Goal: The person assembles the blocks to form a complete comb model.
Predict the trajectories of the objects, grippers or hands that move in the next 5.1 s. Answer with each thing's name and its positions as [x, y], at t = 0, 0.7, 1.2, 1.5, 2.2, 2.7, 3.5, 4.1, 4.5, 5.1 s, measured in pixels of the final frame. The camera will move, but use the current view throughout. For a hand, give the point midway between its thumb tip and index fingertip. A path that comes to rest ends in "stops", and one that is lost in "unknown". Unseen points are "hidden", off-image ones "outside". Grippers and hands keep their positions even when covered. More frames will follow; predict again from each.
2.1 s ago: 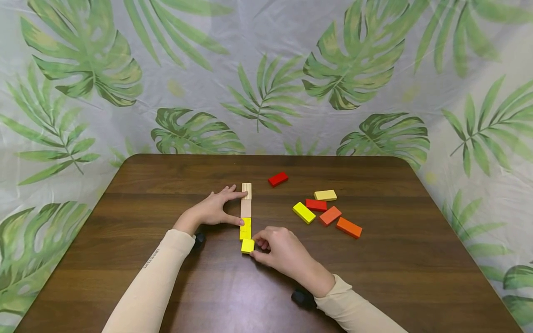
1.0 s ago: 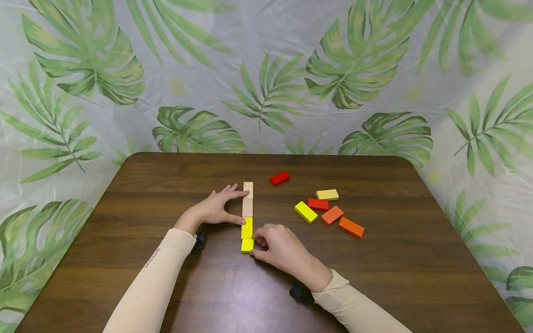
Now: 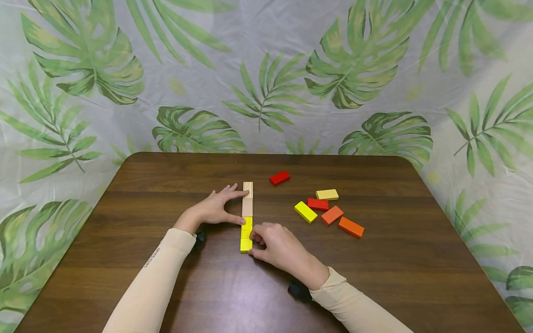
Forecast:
long bright yellow block: [306, 212] [306, 212] [306, 212] [306, 212] [306, 212] [305, 213] [301, 214] [299, 214] [297, 217] [284, 229]
right hand: [257, 245] [257, 246] [266, 238] [284, 226] [308, 215] [309, 218] [308, 215] [305, 214] [303, 218] [291, 231]

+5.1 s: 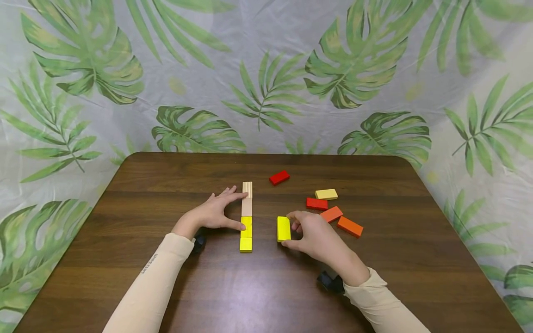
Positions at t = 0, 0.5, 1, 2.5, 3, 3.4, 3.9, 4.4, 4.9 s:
long bright yellow block: [283, 228] [270, 242] [260, 252] [246, 263] stops
right hand: [290, 231] [277, 243] [268, 253] [255, 264] stops

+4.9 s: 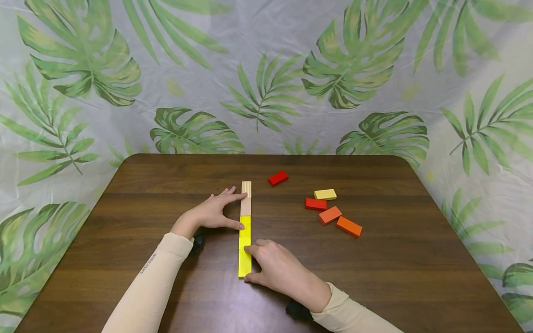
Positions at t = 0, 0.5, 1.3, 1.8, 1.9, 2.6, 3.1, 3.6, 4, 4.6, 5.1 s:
orange block: [349, 227] [349, 227] [349, 227] [349, 227] [349, 227] [347, 231] [345, 233] [344, 233] [341, 234] [334, 236] [305, 247]
right hand: [252, 264] [252, 262] [291, 236] [343, 227] [348, 227] [354, 234] [353, 235] [350, 235] [348, 235] [341, 238] [313, 250]

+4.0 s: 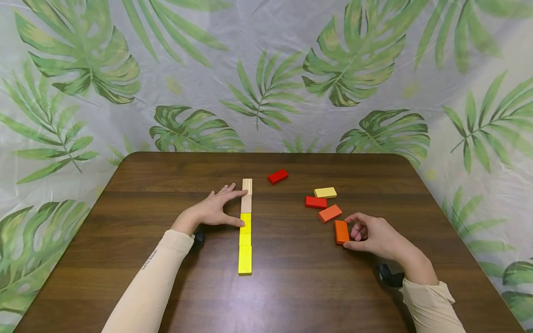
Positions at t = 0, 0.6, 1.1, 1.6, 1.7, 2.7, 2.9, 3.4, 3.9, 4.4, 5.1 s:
orange block: [341, 232] [334, 235] [305, 246] [277, 266] [272, 269] [243, 284] [243, 284] [242, 283] [242, 280] [242, 284] [244, 289]
right hand: [348, 233] [341, 237] [313, 249] [285, 269] [280, 272] [254, 287] [254, 287] [252, 285] [253, 282] [252, 286] [254, 293]

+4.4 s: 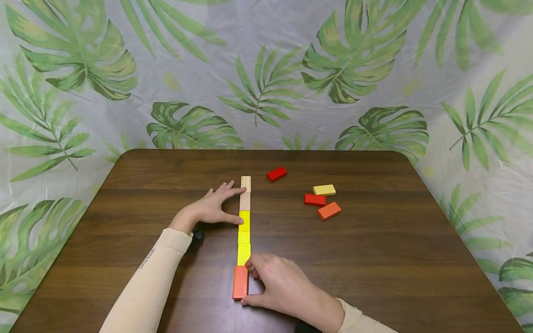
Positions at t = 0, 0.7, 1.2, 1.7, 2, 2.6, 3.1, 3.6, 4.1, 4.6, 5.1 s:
right hand: [251, 284] [253, 291] [252, 289] [252, 290] [252, 290] [251, 291] [251, 290] [269, 242] [286, 189] [291, 173] [290, 173]

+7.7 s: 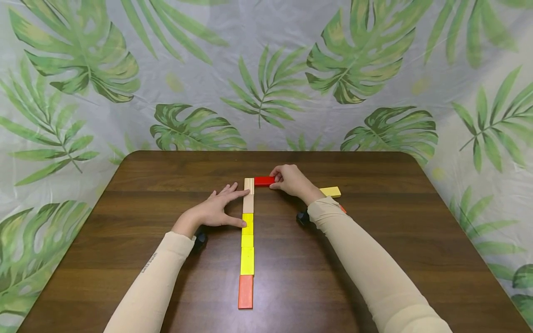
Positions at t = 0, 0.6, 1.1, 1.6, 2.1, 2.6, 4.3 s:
right hand: [276, 183] [275, 183] [282, 181] [299, 182] [320, 187] [336, 189] [341, 192]

